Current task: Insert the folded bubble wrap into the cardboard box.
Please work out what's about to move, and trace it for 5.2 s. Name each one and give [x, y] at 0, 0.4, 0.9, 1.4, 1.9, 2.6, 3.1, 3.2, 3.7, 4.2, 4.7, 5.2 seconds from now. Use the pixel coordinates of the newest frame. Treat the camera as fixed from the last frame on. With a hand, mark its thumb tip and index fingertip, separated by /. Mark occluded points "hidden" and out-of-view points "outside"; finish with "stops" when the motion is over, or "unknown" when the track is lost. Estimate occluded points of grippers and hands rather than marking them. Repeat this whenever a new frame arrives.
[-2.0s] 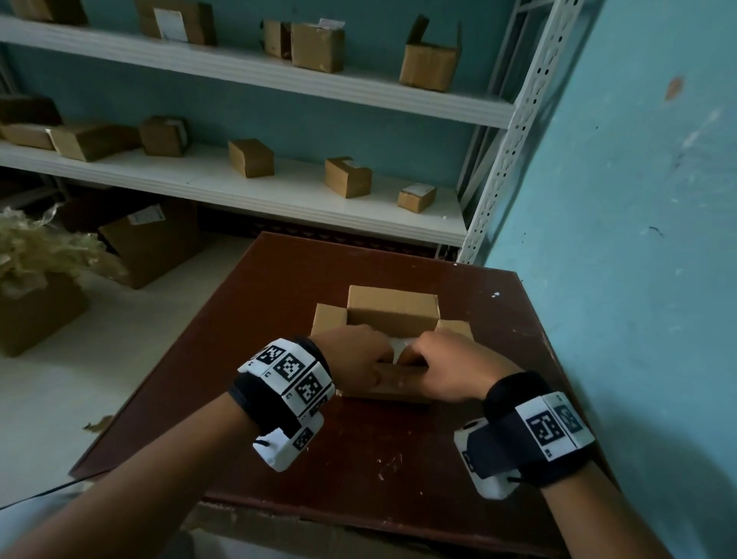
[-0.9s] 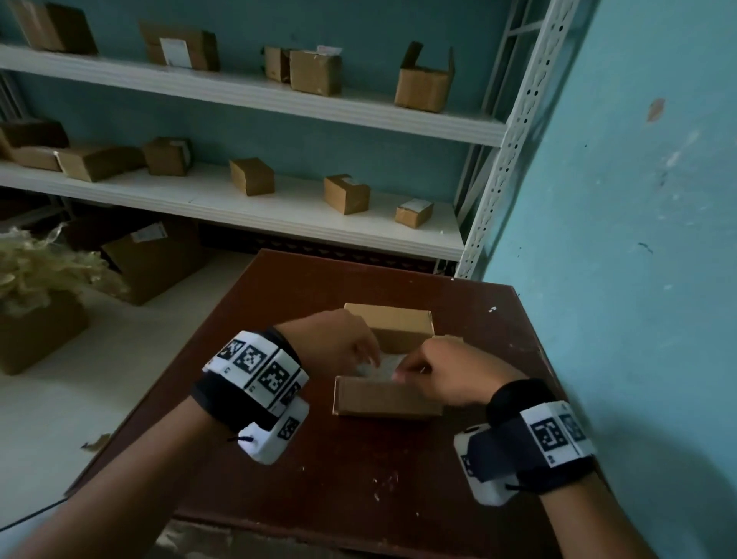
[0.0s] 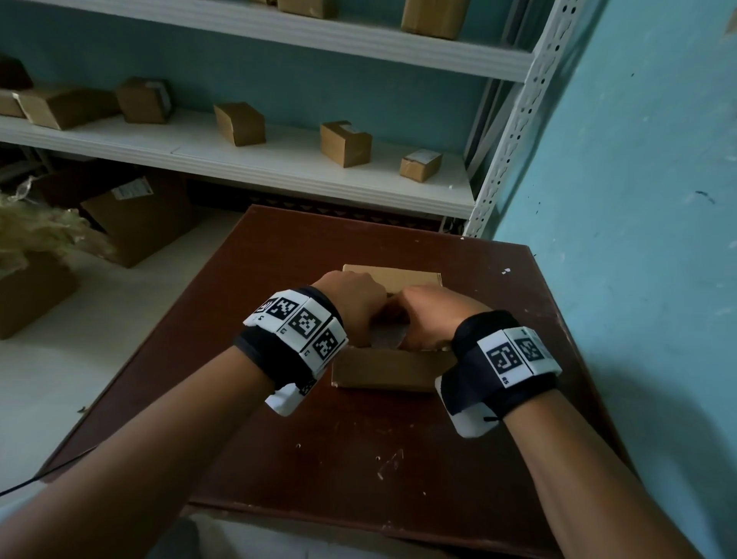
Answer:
folded bubble wrap: [388, 337] [387, 335] [389, 339] [397, 339] [400, 340] [409, 341] [412, 340] [412, 340] [412, 338] [411, 333] stops
left hand: [382, 336]/[371, 317] [370, 333]/[371, 314] [367, 339]/[373, 323] [396, 340]/[387, 324] [395, 343]/[387, 328] [396, 383]/[401, 362] [405, 366]/[399, 363] [403, 365]/[395, 367] [402, 367]/[394, 376] [406, 366]/[389, 369] [399, 366]/[385, 367] [397, 370]/[387, 367]
right hand: [385, 341]/[374, 317] [396, 340]/[385, 321] [395, 344]/[377, 319] [415, 338]/[407, 326] [405, 341]/[400, 332] [429, 372]/[411, 339] [416, 365]/[426, 360] [414, 365]/[427, 363] [405, 369]/[422, 374] [402, 375]/[408, 366] [406, 366]/[418, 369] [405, 379]/[407, 367]

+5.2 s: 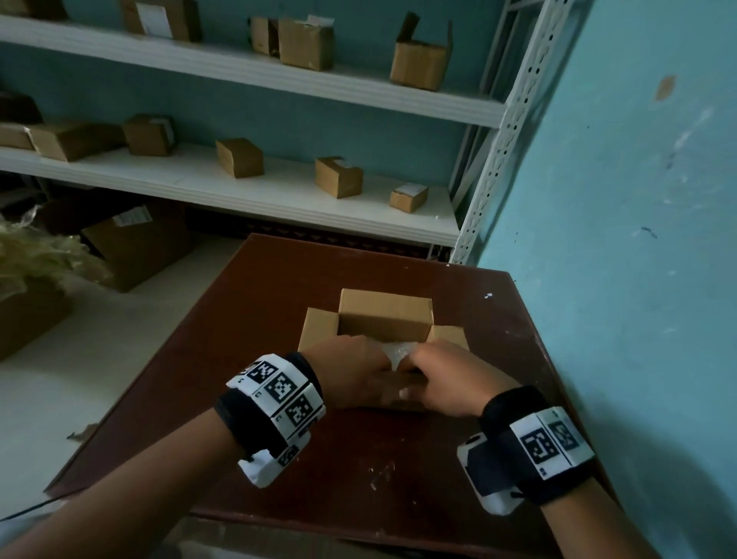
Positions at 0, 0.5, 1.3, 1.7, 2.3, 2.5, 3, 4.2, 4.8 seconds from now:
small brown cardboard box: [383, 348] [385, 350] [385, 354] [385, 354] [385, 354] [385, 354] [385, 354] [384, 375] [385, 376]
folded bubble wrap: [397, 353] [388, 357] [385, 359] [388, 356] [386, 357] [386, 359] [388, 368] [385, 385] [395, 384]
left hand: [388, 385]/[379, 383] [362, 387]/[349, 386] [390, 340]/[392, 337] [374, 360]/[375, 344] [389, 348]/[382, 339] [387, 352]/[382, 341] [377, 367]/[382, 350] [382, 372]/[379, 363] [394, 372]/[383, 364]
right hand: [395, 393]/[397, 382] [392, 393]/[410, 390] [411, 353]/[408, 359] [406, 365]/[394, 339] [405, 346]/[401, 343] [402, 341]/[400, 349] [403, 366]/[395, 359] [397, 374]/[399, 377] [407, 382]/[409, 379]

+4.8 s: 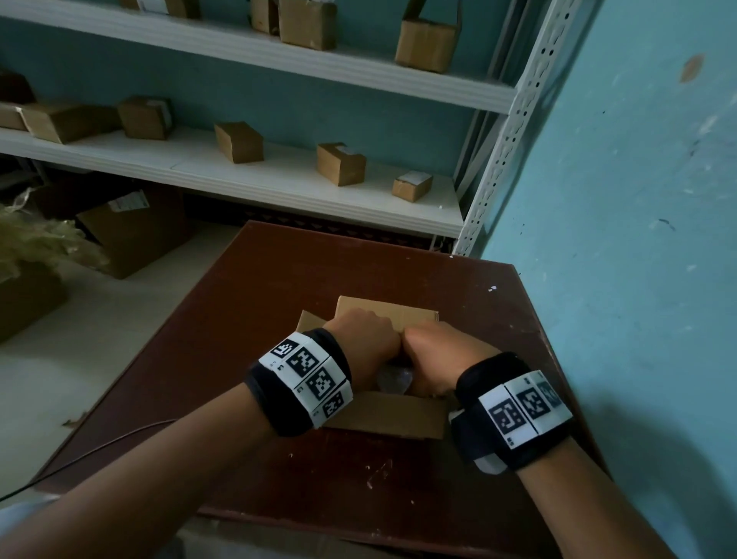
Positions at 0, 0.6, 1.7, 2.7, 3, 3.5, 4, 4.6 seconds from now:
left hand: [393, 367]/[382, 358] [369, 374]/[376, 359] [358, 374]/[357, 365] [371, 409]/[378, 406] [367, 407]/[365, 410] [373, 410]/[376, 405] [373, 408]/[376, 402] [371, 405]/[367, 404]
right hand: [406, 378]/[409, 375] [416, 389]/[400, 363] [426, 379]/[413, 373] [394, 413]/[392, 405] [395, 414]/[389, 406] [387, 425]/[384, 405] [383, 417]/[400, 408] [383, 417]/[397, 401]

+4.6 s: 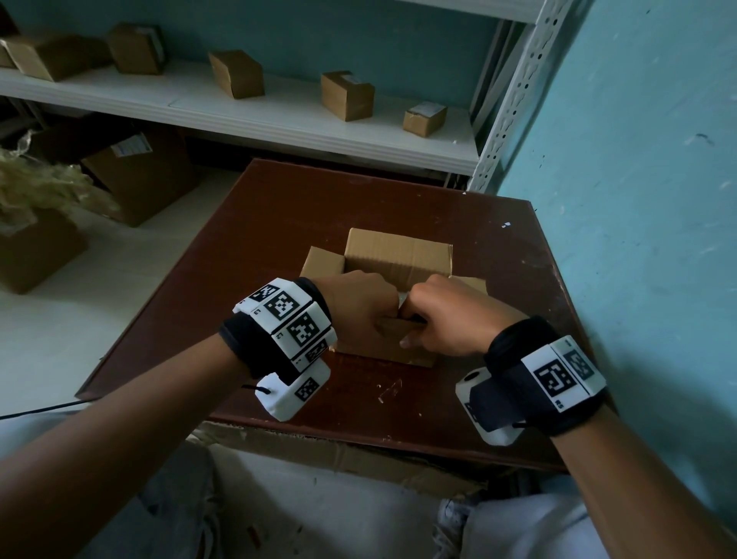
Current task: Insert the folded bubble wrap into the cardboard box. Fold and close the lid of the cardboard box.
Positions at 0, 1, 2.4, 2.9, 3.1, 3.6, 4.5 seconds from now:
left hand: [382, 327]/[378, 328] [384, 328]/[387, 322] [334, 267]/[360, 275] [331, 336]/[359, 275] [339, 334]/[361, 275] [362, 276]/[362, 264] [356, 284]/[366, 213]
right hand: [393, 338]/[407, 325] [402, 340]/[397, 320] [445, 288]/[424, 281] [453, 344]/[424, 281] [439, 360]/[425, 281] [437, 279]/[434, 283] [426, 288]/[445, 227]

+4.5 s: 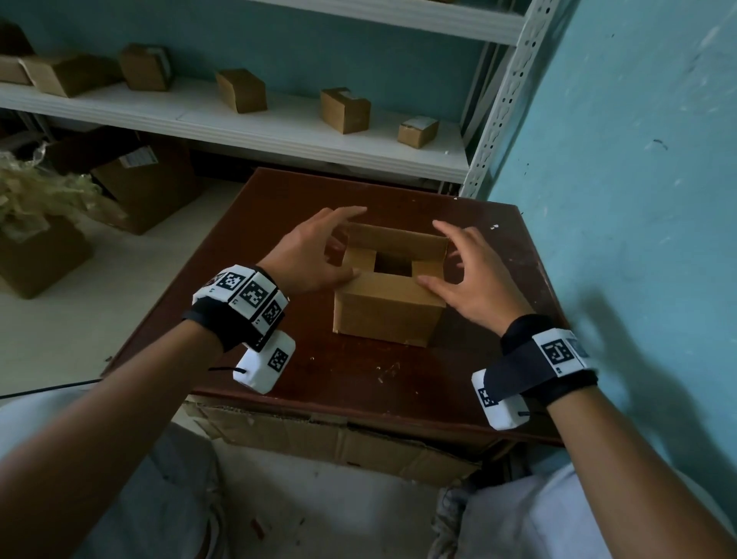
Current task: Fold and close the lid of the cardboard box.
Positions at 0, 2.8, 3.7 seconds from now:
small brown cardboard box: [391, 288] [388, 274] [390, 274]
left hand: [357, 271]/[365, 209] [372, 279]/[390, 248] [388, 255]/[390, 225]
right hand: [420, 275]/[436, 221] [394, 258]/[398, 229] [401, 252]/[400, 221]

